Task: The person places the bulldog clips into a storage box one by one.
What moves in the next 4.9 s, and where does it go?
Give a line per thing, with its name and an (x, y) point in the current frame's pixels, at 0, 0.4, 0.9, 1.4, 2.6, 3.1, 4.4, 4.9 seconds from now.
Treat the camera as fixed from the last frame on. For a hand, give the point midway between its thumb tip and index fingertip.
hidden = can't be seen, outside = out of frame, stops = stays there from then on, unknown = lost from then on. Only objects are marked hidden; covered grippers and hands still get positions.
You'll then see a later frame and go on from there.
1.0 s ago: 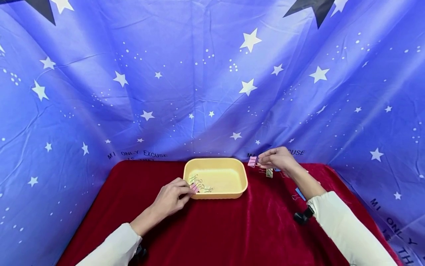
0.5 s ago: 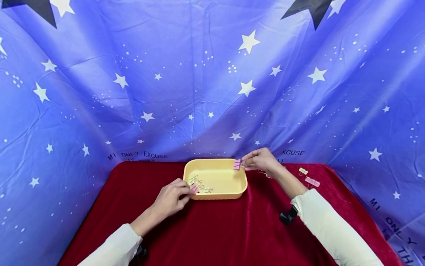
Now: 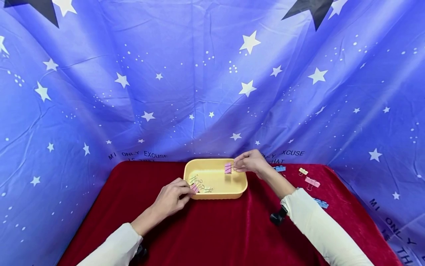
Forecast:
pink bulldog clip: (228, 168) (224, 171) (218, 171) (211, 171) (208, 178) stops
right hand: (240, 165) (236, 167) (228, 167) (221, 167) (232, 168) (250, 166) (289, 168) (292, 167)

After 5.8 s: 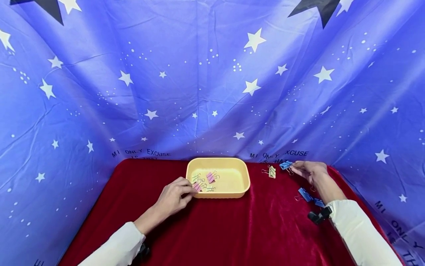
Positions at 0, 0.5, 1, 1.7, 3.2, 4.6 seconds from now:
blue bulldog clip: (286, 165) (278, 162) (264, 160) (241, 165) (223, 175) (223, 175)
right hand: (302, 164) (295, 162) (281, 160) (253, 161) (244, 167) (273, 166)

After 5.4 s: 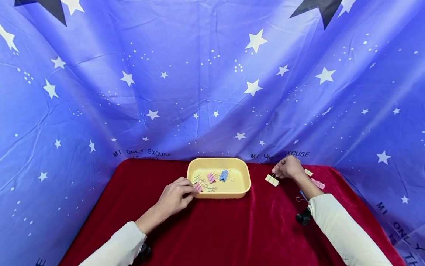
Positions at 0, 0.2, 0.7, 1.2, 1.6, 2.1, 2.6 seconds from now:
yellow bulldog clip: (272, 180) (271, 181) (267, 175) (258, 166) (245, 165) (236, 168) (233, 173)
right hand: (280, 171) (281, 172) (278, 169) (271, 160) (259, 159) (248, 162) (244, 166)

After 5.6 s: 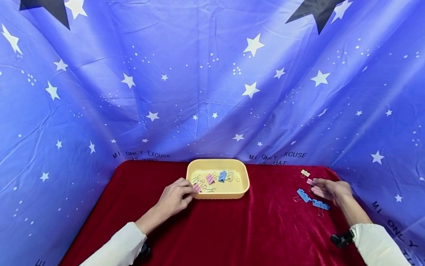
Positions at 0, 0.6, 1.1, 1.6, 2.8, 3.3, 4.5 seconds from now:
pink bulldog clip: (311, 183) (313, 182) (312, 175) (295, 169) (246, 168) (231, 170) (217, 178)
right hand: (323, 180) (329, 182) (327, 177) (310, 170) (259, 165) (243, 167) (235, 168)

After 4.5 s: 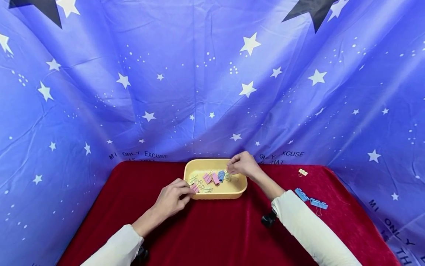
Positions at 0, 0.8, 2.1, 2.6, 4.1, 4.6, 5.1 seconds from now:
right hand: (233, 168) (261, 167) (294, 181) (306, 188) (332, 205) unknown

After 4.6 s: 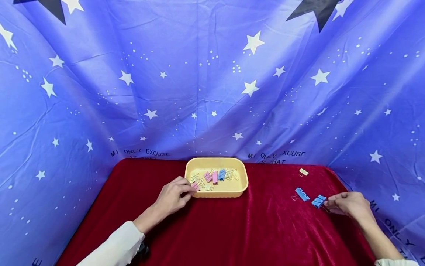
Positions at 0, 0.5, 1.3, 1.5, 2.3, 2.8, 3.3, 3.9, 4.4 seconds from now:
blue bulldog clip: hidden hidden (306, 187) (300, 184) (273, 173) (251, 171) (237, 176) (233, 180) (229, 186)

